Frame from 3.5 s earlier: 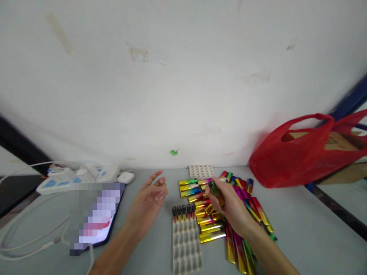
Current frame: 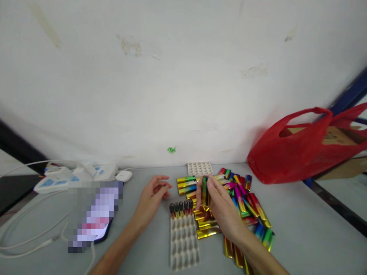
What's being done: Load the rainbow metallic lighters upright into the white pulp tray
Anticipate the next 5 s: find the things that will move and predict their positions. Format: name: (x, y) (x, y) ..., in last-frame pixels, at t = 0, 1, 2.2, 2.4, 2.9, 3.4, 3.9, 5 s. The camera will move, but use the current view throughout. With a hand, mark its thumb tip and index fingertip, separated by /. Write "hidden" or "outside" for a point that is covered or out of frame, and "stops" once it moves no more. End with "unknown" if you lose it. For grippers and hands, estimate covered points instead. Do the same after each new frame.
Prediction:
green and gold metallic lighter: hidden (175, 231) (172, 220) stops
blue and gold metallic lighter: (188, 189) (188, 189) (180, 190) (181, 191) (174, 198) (173, 188) (188, 199) (219, 187)
left hand: (170, 185)/(169, 179) (172, 186)/(171, 181) (168, 194)/(179, 191) (176, 196)/(180, 194) (168, 202)/(181, 191) (173, 193)/(177, 185) (184, 200)/(186, 198) (177, 232)/(172, 215)

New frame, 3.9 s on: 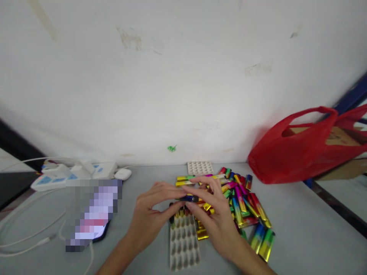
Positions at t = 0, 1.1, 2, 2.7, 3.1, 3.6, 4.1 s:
white pulp tray: (184, 240) (181, 238) (183, 225) stops
blue and gold metallic lighter: (189, 199) (220, 186) (219, 186) (217, 186) (217, 186) (214, 190) (211, 195)
left hand: (184, 200)/(187, 197) (176, 232)/(172, 214) (177, 218)/(170, 206) (180, 218)/(173, 206) stops
right hand: (191, 202)/(184, 187) (221, 170)/(214, 181) (219, 172)/(213, 182) (217, 173)/(211, 184) (217, 173)/(212, 185) (214, 174)/(205, 191) (207, 178)/(212, 204)

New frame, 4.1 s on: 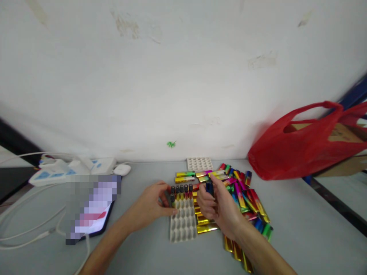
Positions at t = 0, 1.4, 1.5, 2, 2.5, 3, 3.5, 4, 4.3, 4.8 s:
blue and gold metallic lighter: (210, 190) (201, 200) (202, 200) (202, 201) (199, 196) (195, 190) (182, 202) (179, 202) stops
right hand: (207, 174)/(211, 199) (197, 187)/(202, 209) (197, 187)/(202, 209) (198, 190)/(201, 209) unknown

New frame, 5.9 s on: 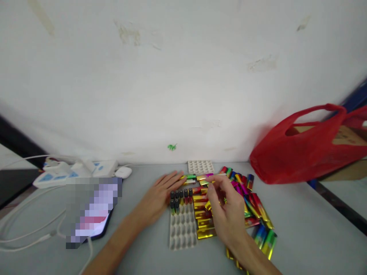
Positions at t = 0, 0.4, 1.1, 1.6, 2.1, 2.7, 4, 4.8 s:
silver and gold metallic lighter: (188, 182) (176, 187) (171, 188) (175, 183) (173, 182) (163, 175) (210, 190) (209, 194)
green and gold metallic lighter: (186, 177) (176, 183) (171, 182) (175, 179) (181, 182) (209, 180) hidden hidden
left hand: (173, 193)/(187, 179) (167, 192)/(176, 187) (163, 190)/(173, 185) (169, 187)/(178, 180) (176, 185)/(179, 178) (168, 178)/(168, 172) (175, 192)/(179, 184) (181, 225)/(178, 188)
right hand: (211, 185)/(206, 184) (212, 184)/(206, 182) (210, 184)/(204, 184) (205, 186)/(200, 183) (196, 188)/(192, 172) (218, 171)/(216, 176) (208, 179)/(206, 189) (207, 175)/(207, 203)

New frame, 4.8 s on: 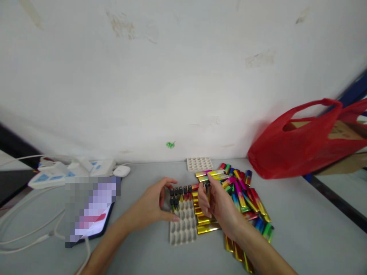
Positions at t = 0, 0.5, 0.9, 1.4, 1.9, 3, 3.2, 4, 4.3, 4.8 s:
silver and gold metallic lighter: (208, 190) (202, 197) (200, 198) (201, 197) (200, 199) (202, 196) (198, 197) (183, 199) stops
left hand: (180, 221)/(177, 186) (180, 216)/(179, 190) (181, 212)/(179, 188) (181, 212)/(179, 189) (181, 211)/(179, 190) (180, 211)/(178, 190) (180, 211)/(178, 191) (180, 211)/(178, 193) stops
right hand: (206, 172)/(206, 200) (196, 186)/(205, 207) (195, 187)/(203, 209) (197, 185)/(204, 209) (195, 187)/(202, 209) (197, 182)/(202, 207) unknown

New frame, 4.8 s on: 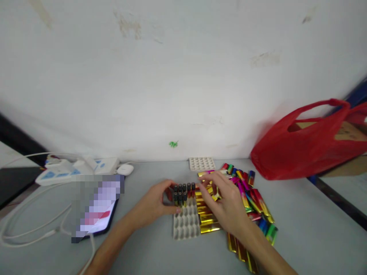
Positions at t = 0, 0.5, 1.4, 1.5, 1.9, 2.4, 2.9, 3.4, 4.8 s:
green and gold metallic lighter: (218, 185) (217, 186) (215, 187) (215, 188) (209, 188) (208, 188) (207, 184) (206, 199) (204, 198)
right hand: (202, 186)/(199, 184) (211, 182)/(222, 178) (210, 184)/(215, 188) (208, 183)/(214, 188) (204, 186)/(204, 180) (200, 190)/(205, 200) (201, 183)/(202, 195) (200, 185)/(206, 210) (201, 186)/(204, 209)

